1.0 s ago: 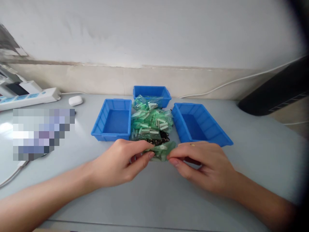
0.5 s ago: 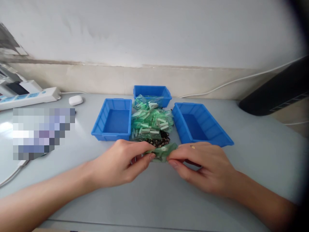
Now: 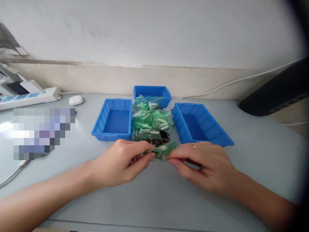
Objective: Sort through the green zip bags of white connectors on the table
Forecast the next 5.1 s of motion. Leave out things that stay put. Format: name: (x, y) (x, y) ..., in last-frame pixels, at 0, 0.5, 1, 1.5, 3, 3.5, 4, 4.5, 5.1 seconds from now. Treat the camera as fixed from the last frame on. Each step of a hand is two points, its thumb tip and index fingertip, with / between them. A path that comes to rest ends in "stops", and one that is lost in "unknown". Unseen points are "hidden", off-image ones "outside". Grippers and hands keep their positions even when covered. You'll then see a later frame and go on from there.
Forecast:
left hand: (150, 156)/(154, 157) (150, 155)/(153, 157) (150, 152)/(156, 153) (150, 154)/(157, 153) (150, 157)/(159, 147) (149, 157)/(159, 147) (148, 156)/(159, 149) (150, 157)/(160, 150) (146, 155)/(161, 152)
right hand: (173, 158)/(170, 164) (174, 157)/(169, 157) (167, 156)/(174, 160) (166, 156)/(169, 161) (164, 158)/(176, 164) (164, 157)/(174, 164) (165, 157)/(174, 164) (165, 157)/(177, 164) (165, 158)/(178, 165)

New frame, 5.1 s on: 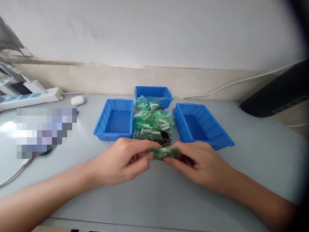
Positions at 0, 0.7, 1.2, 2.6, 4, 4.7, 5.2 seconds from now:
right hand: (166, 158)/(179, 165) (167, 158)/(179, 166) (167, 157)/(174, 164) (168, 159)/(169, 164) (166, 157)/(164, 158) (166, 157)/(161, 156) (166, 156)/(162, 156)

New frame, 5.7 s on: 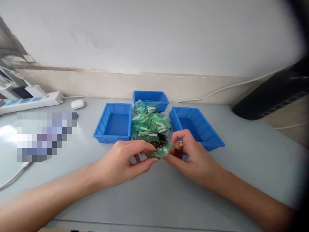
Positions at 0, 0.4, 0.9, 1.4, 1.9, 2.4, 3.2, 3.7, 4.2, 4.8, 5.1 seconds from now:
green zip bag of white connectors: (161, 152) (165, 150) (159, 154) (158, 155) (156, 156) (156, 157) (154, 160) (155, 159) (156, 155) (156, 156) (155, 158)
left hand: (152, 159)/(155, 155) (158, 174)/(164, 156) (149, 153)/(150, 155) (147, 156)/(149, 157) (147, 158)/(146, 160) (149, 158)/(146, 159) (146, 160)/(139, 163) (147, 160)/(140, 167) (148, 157)/(136, 165) (148, 156)/(136, 164) (148, 158)/(138, 166)
right hand: (163, 152)/(170, 147) (160, 165)/(160, 158) (162, 155)/(154, 148) (162, 153)/(155, 155) (163, 153)/(156, 153) (161, 154)/(161, 154) (159, 157)/(163, 158) (160, 158)/(161, 157) (161, 156)/(158, 153) (164, 157)/(165, 156) (163, 159)/(161, 158)

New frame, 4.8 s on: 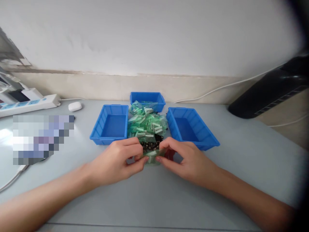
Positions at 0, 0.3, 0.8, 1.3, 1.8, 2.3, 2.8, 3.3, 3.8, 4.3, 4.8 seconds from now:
left hand: (144, 157)/(133, 165) (145, 159)/(134, 167) (144, 161)/(134, 168) (143, 162)/(134, 168) (144, 162)/(135, 167) (144, 163)/(135, 169) (144, 162)/(135, 168) (145, 161)/(149, 156) (145, 158)/(142, 162) (146, 159)/(144, 161) (144, 156)/(149, 158)
right hand: (159, 158)/(161, 156) (159, 159)/(157, 158) (160, 160)/(158, 159) (159, 159)/(157, 158) (158, 159)/(156, 160) (159, 160)/(157, 161) (158, 159)/(155, 159) (159, 160)/(155, 159) (157, 159)/(154, 156) (155, 161)/(159, 169) (158, 161)/(154, 160)

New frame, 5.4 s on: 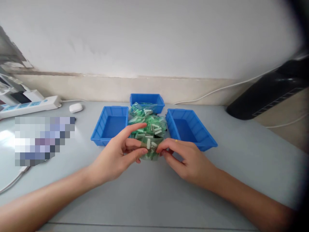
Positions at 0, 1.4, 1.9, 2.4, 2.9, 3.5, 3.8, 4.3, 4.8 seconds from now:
green zip bag of white connectors: (150, 148) (152, 152) (152, 156) (151, 155) (151, 152) (151, 154) (150, 156) (151, 161) (151, 156)
left hand: (146, 150)/(147, 131) (142, 151)/(143, 153) (138, 155)/(148, 148) (144, 155)/(141, 160) (146, 157)/(138, 164) (146, 161)/(138, 167) (145, 162)/(138, 169) (146, 160)/(144, 170) (145, 161)/(139, 170)
right hand: (165, 154)/(158, 156) (158, 149)/(152, 144) (165, 159)/(147, 145) (157, 157)/(151, 162) (156, 155)/(165, 165) (156, 156)/(165, 166) (156, 158)/(166, 167) (156, 163)/(156, 170) (155, 158)/(157, 167)

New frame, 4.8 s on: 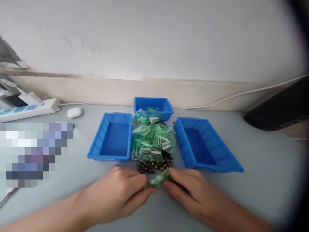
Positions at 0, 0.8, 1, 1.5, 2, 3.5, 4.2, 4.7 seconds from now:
green zip bag of white connectors: (158, 180) (160, 180) (168, 195) (160, 182) (155, 186) (158, 171) (167, 179) (163, 180)
left hand: (151, 189)/(144, 197) (142, 180)/(152, 177) (149, 204)/(164, 186) (148, 181)/(160, 167) (156, 185)/(158, 182) (153, 178)/(149, 141) (157, 196)/(171, 196) (152, 177)/(152, 182)
right hand: (164, 183)/(166, 194) (167, 181)/(167, 181) (174, 186)/(169, 187) (172, 186)/(161, 179) (159, 208)/(157, 183) (170, 180)/(167, 182) (162, 198)/(162, 188) (166, 184)/(161, 176)

